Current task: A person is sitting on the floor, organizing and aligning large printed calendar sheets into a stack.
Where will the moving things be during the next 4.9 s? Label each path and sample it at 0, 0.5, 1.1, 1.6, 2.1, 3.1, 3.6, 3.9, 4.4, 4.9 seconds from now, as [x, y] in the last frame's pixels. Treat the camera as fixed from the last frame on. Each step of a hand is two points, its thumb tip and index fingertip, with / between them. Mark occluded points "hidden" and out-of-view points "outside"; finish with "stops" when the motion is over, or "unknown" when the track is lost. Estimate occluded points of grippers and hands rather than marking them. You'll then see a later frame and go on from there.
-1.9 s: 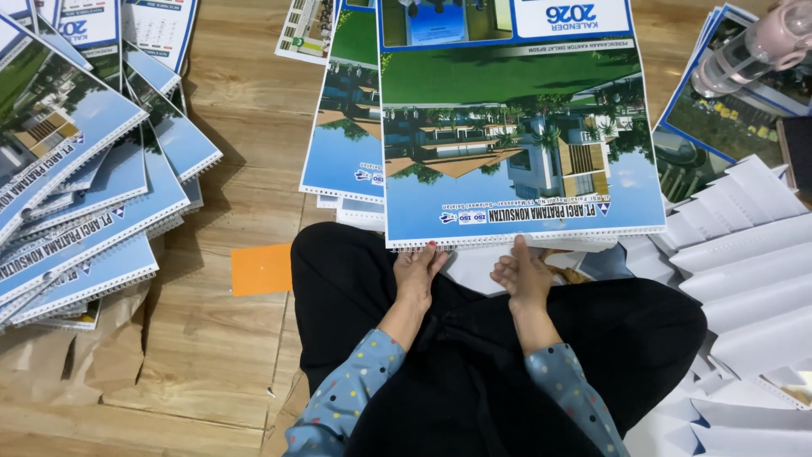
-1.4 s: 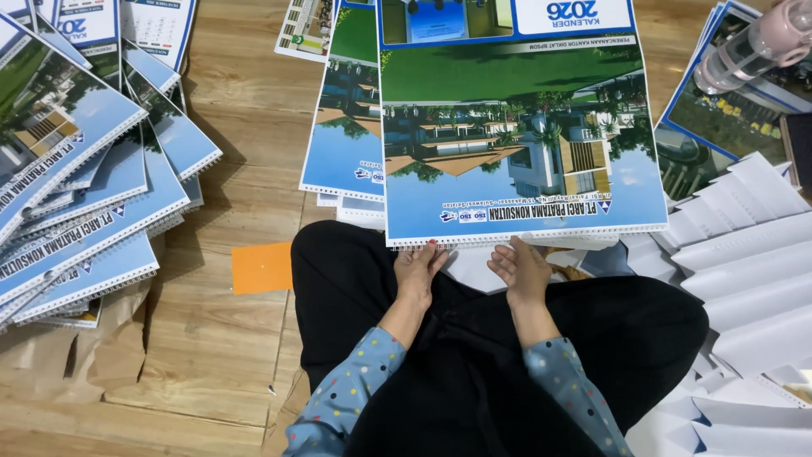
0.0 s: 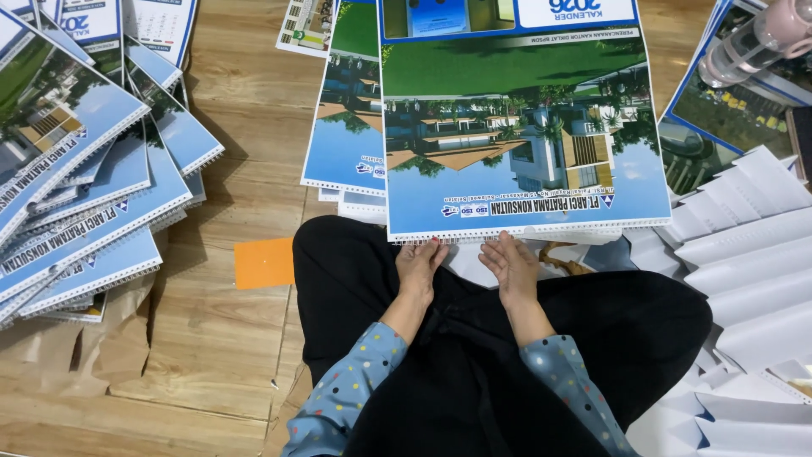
2026 wall calendar with blue and green cover: [520, 102] [510, 99] [514, 95] [526, 90] [505, 65] outside outside outside [99, 79] [99, 79]
left hand: [435, 239]/[425, 244] [415, 237]/[423, 242] [424, 225]/[418, 235] [442, 227]/[435, 237] [435, 222]/[422, 218] [156, 210]/[159, 205] outside unknown
right hand: [502, 231]/[504, 245] [505, 229]/[510, 243] [506, 228]/[508, 242] [514, 229]/[516, 243] [610, 244]/[582, 244] [388, 169]/[404, 133] [430, 220]/[430, 202] [511, 231]/[517, 214] [567, 239]/[587, 226] [627, 220]/[632, 221]

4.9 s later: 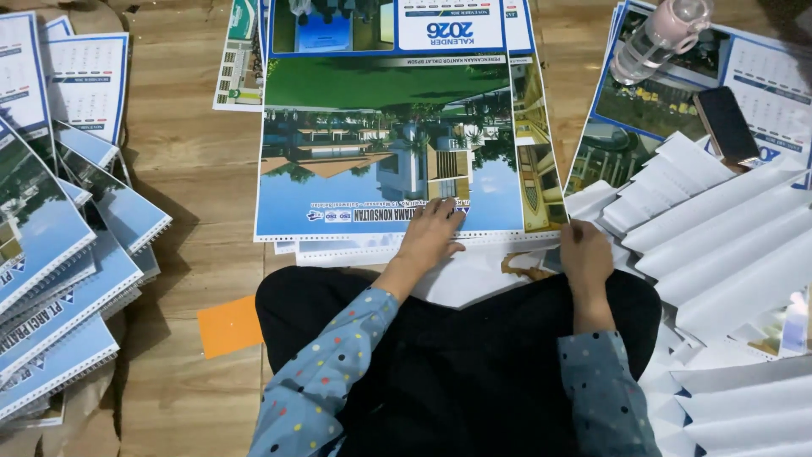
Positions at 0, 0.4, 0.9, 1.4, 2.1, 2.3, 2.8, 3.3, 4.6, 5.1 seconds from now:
2026 wall calendar with blue and green cover: [391, 108] [392, 104] [389, 104] [387, 103] [387, 102] [386, 103] [382, 99] [376, 90] [408, 141] [499, 11]
left hand: [461, 249]/[462, 216] [469, 241]/[465, 207] [468, 235]/[465, 214] [466, 240]/[457, 216] [506, 208]/[507, 193] [503, 206]/[504, 193] [468, 124]/[469, 118] [487, 289]/[488, 284] [298, 215]/[297, 207] [338, 74]/[281, 25]
right hand: [567, 224]/[574, 223] [569, 181]/[575, 178] [547, 195]/[564, 190] [545, 199]/[546, 189] [543, 182]/[546, 182] [539, 183]/[542, 180] [569, 221]/[620, 212] [547, 168]/[539, 177] [524, 185]/[529, 183] [616, 92]/[638, 75]

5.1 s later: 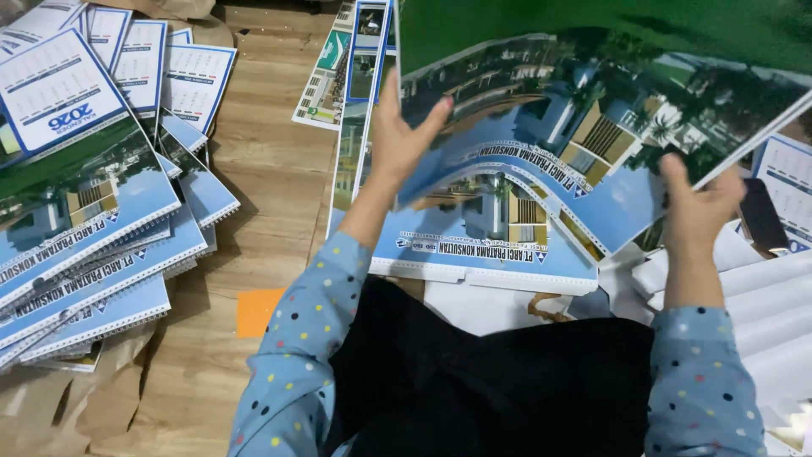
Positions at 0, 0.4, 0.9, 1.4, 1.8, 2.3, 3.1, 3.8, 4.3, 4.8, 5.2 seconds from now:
2026 wall calendar with blue and green cover: [577, 76] [599, 91] [590, 104] [580, 189] [474, 161] [460, 159] [468, 170] [466, 148] [464, 165] stops
right hand: [668, 155]/[688, 145] [781, 113]/[777, 89] [703, 169]/[735, 149] [676, 218]/[682, 208] [592, 221]/[606, 223] [571, 187]/[576, 176] [742, 310]/[741, 314] [734, 295]/[751, 286] [598, 298]/[614, 283] [554, 316]/[562, 292] [561, 299]/[558, 295]

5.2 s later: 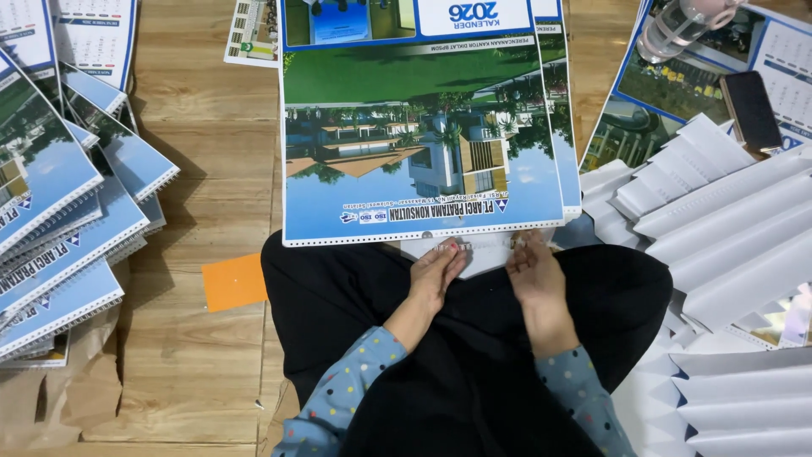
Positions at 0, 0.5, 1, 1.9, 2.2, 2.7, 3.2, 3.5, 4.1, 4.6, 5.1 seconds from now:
2026 wall calendar with blue and green cover: [416, 99] [416, 99] [418, 105] [415, 100] [414, 100] [417, 99] [417, 98] [416, 100] [441, 94] [478, 72] [492, 85]
white wire binding coil: [497, 242] [505, 234] [503, 232] [501, 229] [499, 230] [501, 229] [501, 231] [502, 232] [562, 196] [597, 196] [597, 196]
left hand: [456, 246]/[456, 245] [466, 234]/[465, 240] [466, 230]/[465, 239] [464, 229]/[452, 242] [455, 234]/[447, 244] [461, 229]/[448, 242] [452, 233]/[441, 248] [463, 234]/[445, 242] [392, 221]/[391, 226] [468, 212]/[469, 216] [423, 232]/[425, 230]
right hand: [532, 237]/[530, 233] [539, 232]/[537, 232] [534, 228]/[538, 232] [533, 223]/[530, 233] [530, 222]/[524, 231] [533, 219]/[534, 232] [536, 226]/[525, 233] [517, 230]/[524, 228] [597, 183]/[623, 180] [703, 200]/[691, 209] [666, 199]/[702, 199]

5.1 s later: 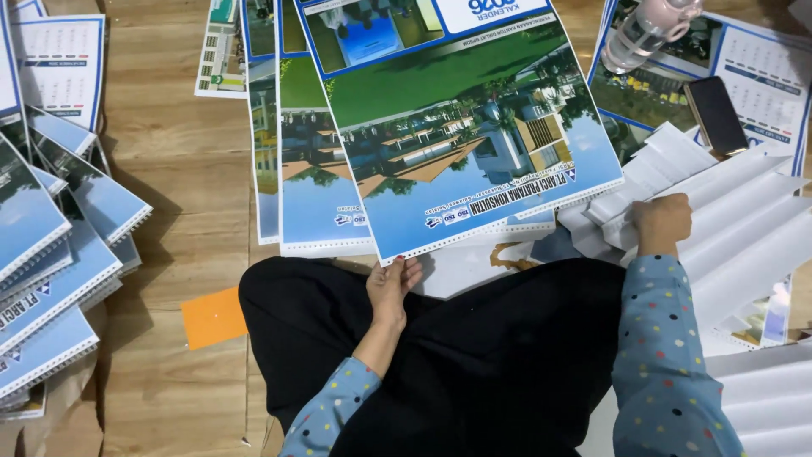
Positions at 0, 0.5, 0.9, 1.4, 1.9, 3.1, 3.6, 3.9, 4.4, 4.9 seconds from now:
2026 wall calendar with blue and green cover: [457, 108] [442, 118] [442, 118] [455, 124] [455, 123] [453, 125] [457, 124] [457, 122] [455, 122] [451, 127]
white wire binding coil: hidden hidden [421, 280] [421, 261] [422, 261] [421, 262] [424, 260] [423, 259] [425, 259] [415, 262]
left hand: [400, 257]/[402, 254] [458, 297]/[454, 281] [419, 284]/[417, 278] [408, 260]/[407, 272] [401, 261]/[402, 273] [408, 263]/[409, 273] [406, 260]/[409, 271] [407, 261]/[409, 271] [406, 261]/[407, 273] [399, 260]/[396, 274]
right hand: [638, 207]/[671, 205] [514, 261]/[514, 256] [451, 271]/[447, 272] [439, 252]/[439, 261] [432, 256]/[435, 265] [439, 254]/[439, 262] [439, 255]/[438, 265] [440, 255]/[439, 265] [440, 253]/[440, 264] [435, 256]/[433, 270]

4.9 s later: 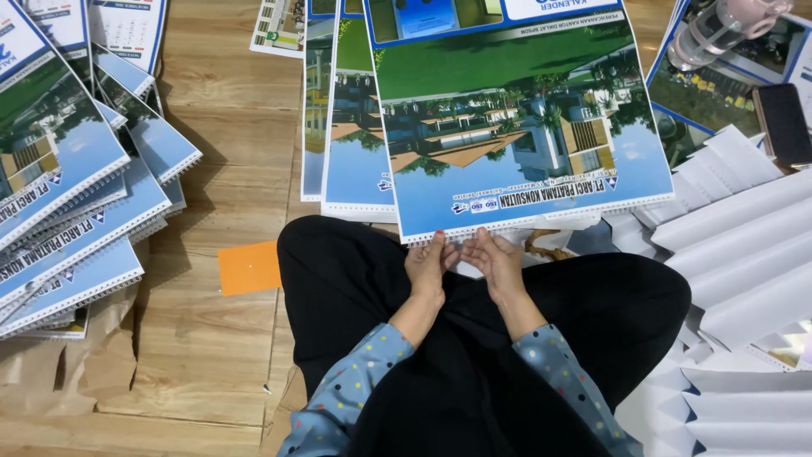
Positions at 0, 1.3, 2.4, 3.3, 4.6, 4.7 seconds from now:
2026 wall calendar with blue and green cover: [514, 99] [509, 100] [507, 101] [457, 88] outside outside
white wire binding coil: [615, 206] [615, 206] [615, 206] [534, 259] [46, 153] [37, 144]
white wire binding coil: [459, 232] [453, 237] [451, 244] [355, 221] outside outside
left hand: [443, 228]/[438, 242] [439, 236]/[429, 241] [403, 237]/[411, 242] [383, 222]/[377, 209] outside outside
right hand: [481, 228]/[476, 242] [483, 236]/[492, 239] [520, 231]/[521, 235] [552, 246]/[572, 223] [383, 242]/[382, 222] [374, 238]/[375, 215]

